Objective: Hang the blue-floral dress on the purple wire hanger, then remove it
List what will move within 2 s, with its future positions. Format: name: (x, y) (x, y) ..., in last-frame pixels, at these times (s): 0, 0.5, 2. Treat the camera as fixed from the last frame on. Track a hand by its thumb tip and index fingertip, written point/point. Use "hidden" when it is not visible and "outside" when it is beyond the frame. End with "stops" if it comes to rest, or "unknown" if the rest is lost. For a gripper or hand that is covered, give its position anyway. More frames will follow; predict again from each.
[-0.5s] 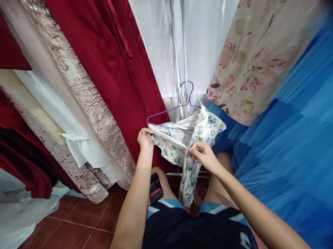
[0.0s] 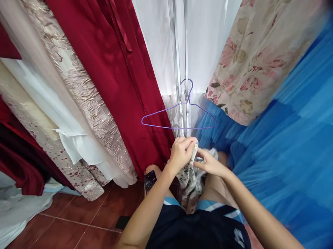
white dress with blue floral print: (191, 173) (201, 171) (189, 144)
left hand: (193, 142)/(196, 142) (202, 158)/(201, 155) (151, 128)/(150, 126)
right hand: (192, 163)/(188, 154) (210, 149)/(207, 147) (209, 111)/(208, 113)

